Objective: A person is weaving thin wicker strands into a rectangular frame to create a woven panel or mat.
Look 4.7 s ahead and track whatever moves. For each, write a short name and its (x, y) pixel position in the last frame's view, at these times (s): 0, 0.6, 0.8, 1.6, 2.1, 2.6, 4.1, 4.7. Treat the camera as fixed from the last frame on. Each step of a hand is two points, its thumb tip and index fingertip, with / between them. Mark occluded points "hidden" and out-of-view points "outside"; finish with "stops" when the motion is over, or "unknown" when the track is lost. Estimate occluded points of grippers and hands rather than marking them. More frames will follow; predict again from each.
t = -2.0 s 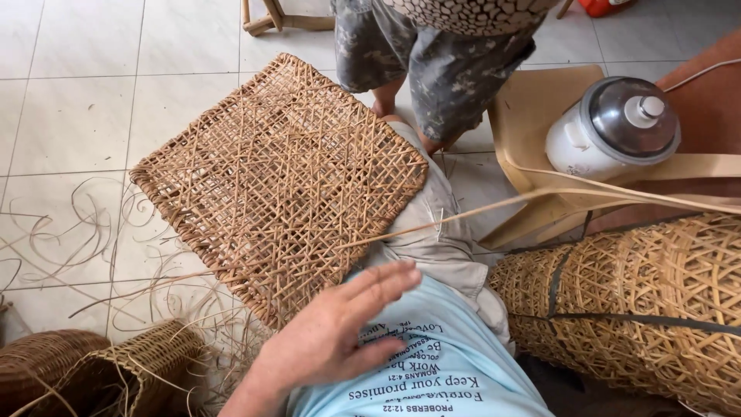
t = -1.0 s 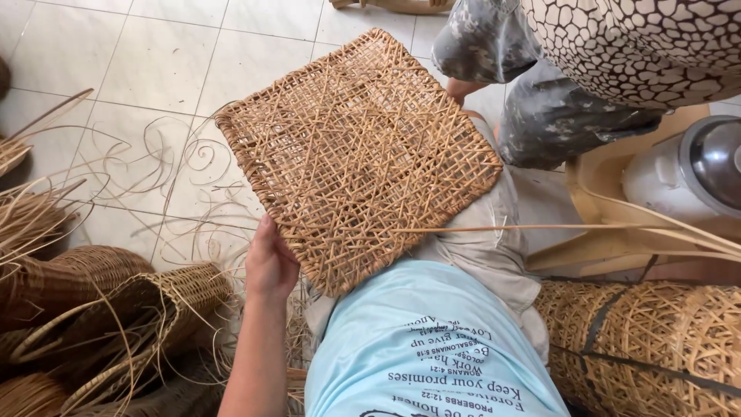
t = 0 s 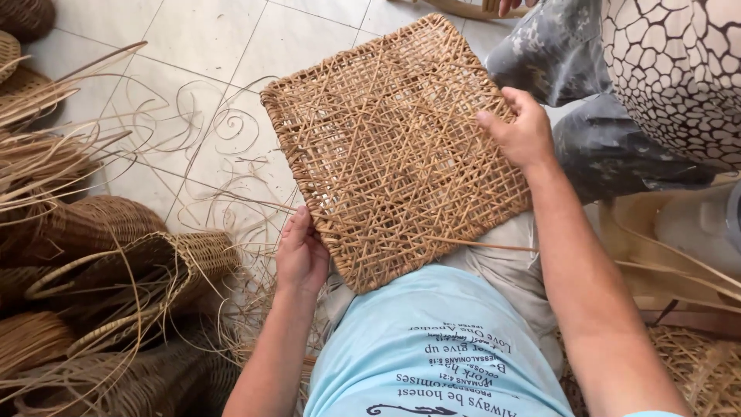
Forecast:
rectangular woven wicker panel: (396, 151) (385, 94) (388, 90) (452, 35) (517, 85) (472, 191) (420, 168) (407, 166)
thin wicker weaving strand: (498, 246) (498, 246) (498, 246) (498, 246) (248, 316) (433, 361) (337, 291) (343, 279)
left hand: (300, 211)/(306, 216) (252, 193)/(265, 195) (254, 194)/(266, 196) (284, 213)/(286, 205) (358, 302)/(349, 284) (423, 317)/(426, 316) (394, 242)/(392, 238) (398, 223)/(394, 221)
right hand: (478, 117)/(502, 89) (510, 78)/(535, 51) (510, 84)/(532, 60) (521, 43)/(505, 45) (560, 31)/(498, 21) (599, 117)/(519, 79) (544, 185)/(525, 142) (470, 202)/(464, 195)

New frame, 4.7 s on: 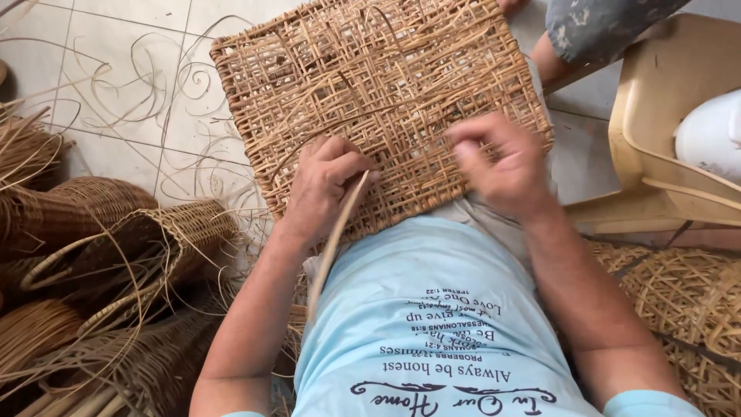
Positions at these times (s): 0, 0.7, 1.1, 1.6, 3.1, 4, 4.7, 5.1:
thin wicker weaving strand: (333, 237) (359, 121) (356, 94) (327, 121) (445, 221) (432, 286) (437, 272) (433, 273)
left hand: (377, 176)/(373, 173) (370, 201)/(355, 180) (391, 227)/(365, 218) (399, 224)/(366, 220) (394, 222)/(365, 206) (394, 215)/(380, 228) stops
right hand: (457, 143)/(449, 135) (376, 182)/(381, 193) (359, 117)/(373, 143) (300, 67)/(322, 82) (418, 197)/(416, 190) (409, 203)/(404, 198) (450, 174)/(448, 162) (428, 199)/(421, 196)

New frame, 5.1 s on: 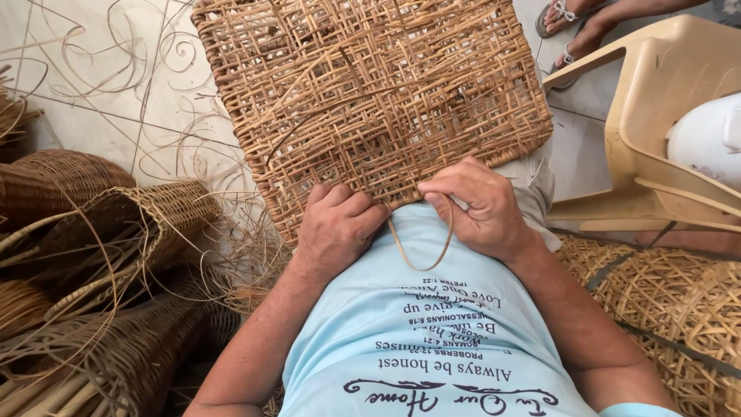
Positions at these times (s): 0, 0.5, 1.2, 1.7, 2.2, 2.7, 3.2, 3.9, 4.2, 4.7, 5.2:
thin wicker weaving strand: (431, 268) (450, 270) (428, 266) (395, 223) (413, 262) (413, 267) (416, 265) (405, 252) (404, 248) (397, 242) (394, 240)
right hand: (428, 189)/(420, 186) (462, 187)/(462, 183) (428, 192)/(421, 195) (395, 169)/(390, 176) (399, 207)/(394, 215) (407, 207)/(399, 213) (408, 207)/(402, 214) (407, 207)/(401, 212) (411, 209)/(405, 214) (409, 207)/(404, 212) (395, 197)/(392, 201)

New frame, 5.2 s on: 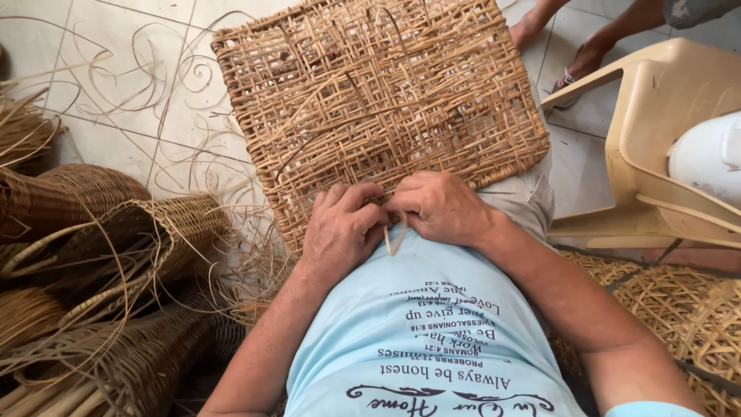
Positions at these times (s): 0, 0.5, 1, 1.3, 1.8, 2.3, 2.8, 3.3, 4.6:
thin wicker weaving strand: (396, 249) (412, 250) (415, 253) (408, 245) (401, 222) (428, 252) (417, 228) (423, 254) (433, 261)
right hand: (397, 208)/(394, 211) (404, 211)/(411, 218) (412, 212)/(405, 220) (398, 213)/(394, 216) (393, 208)/(389, 185) (419, 204)/(412, 210) (405, 189)/(400, 195) (412, 203)/(403, 209) (419, 216)/(412, 228)

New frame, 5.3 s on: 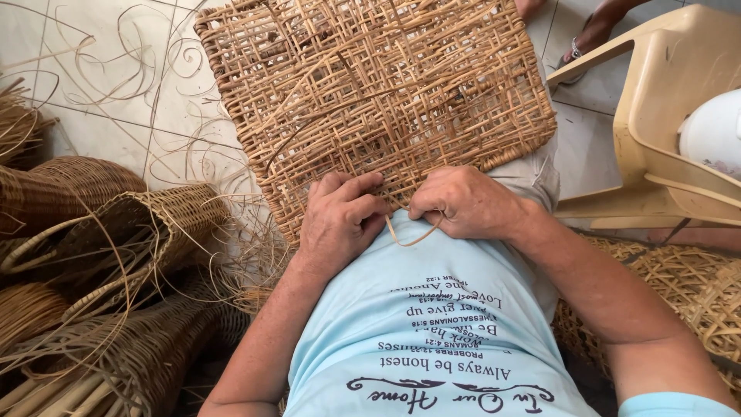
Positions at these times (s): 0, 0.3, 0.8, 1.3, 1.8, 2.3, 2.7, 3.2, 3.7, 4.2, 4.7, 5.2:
thin wicker weaving strand: (415, 242) (409, 238) (402, 235) (401, 234) (400, 237) (392, 230) (395, 242) (393, 245) (391, 256) (393, 257) (415, 225) (333, 160)
right hand: (421, 210)/(416, 221) (415, 208)/(416, 218) (399, 196)/(400, 206) (400, 197)/(401, 206) (400, 199)/(403, 206) (404, 201)/(403, 205) (401, 199)/(397, 205) (405, 190)/(384, 185) (388, 190)/(381, 179) (385, 186)/(386, 185) (369, 170)/(372, 178) (286, 99)/(294, 108)

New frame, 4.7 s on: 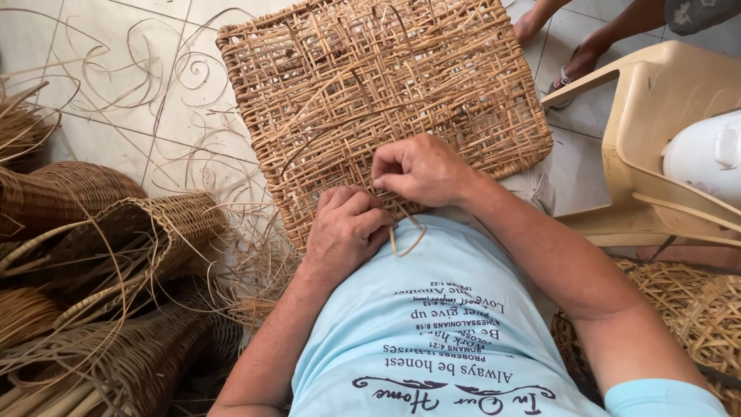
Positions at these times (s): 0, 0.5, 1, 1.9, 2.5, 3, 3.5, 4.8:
rectangular woven wicker panel: (386, 108) (386, 112) (386, 111) (388, 107) (404, 102) (383, 114) stops
thin wicker weaving strand: (421, 232) (350, 165) (344, 136) (365, 83) (308, 144) (365, 102) (359, 105) (360, 87)
left hand: (392, 219)/(386, 224) (396, 219)/(380, 223) (399, 216)/(378, 216) (397, 217)/(383, 204) (397, 221)/(388, 209) (396, 217)/(382, 203) (392, 216)/(388, 200) (383, 232)/(384, 207)
right hand: (378, 179)/(381, 186) (309, 108)/(317, 116) (298, 71)/(320, 87) outside/(371, 12) (144, 34)/(171, 56) (326, 50)/(335, 61) (394, 162)/(390, 158) (359, 136)/(365, 143)

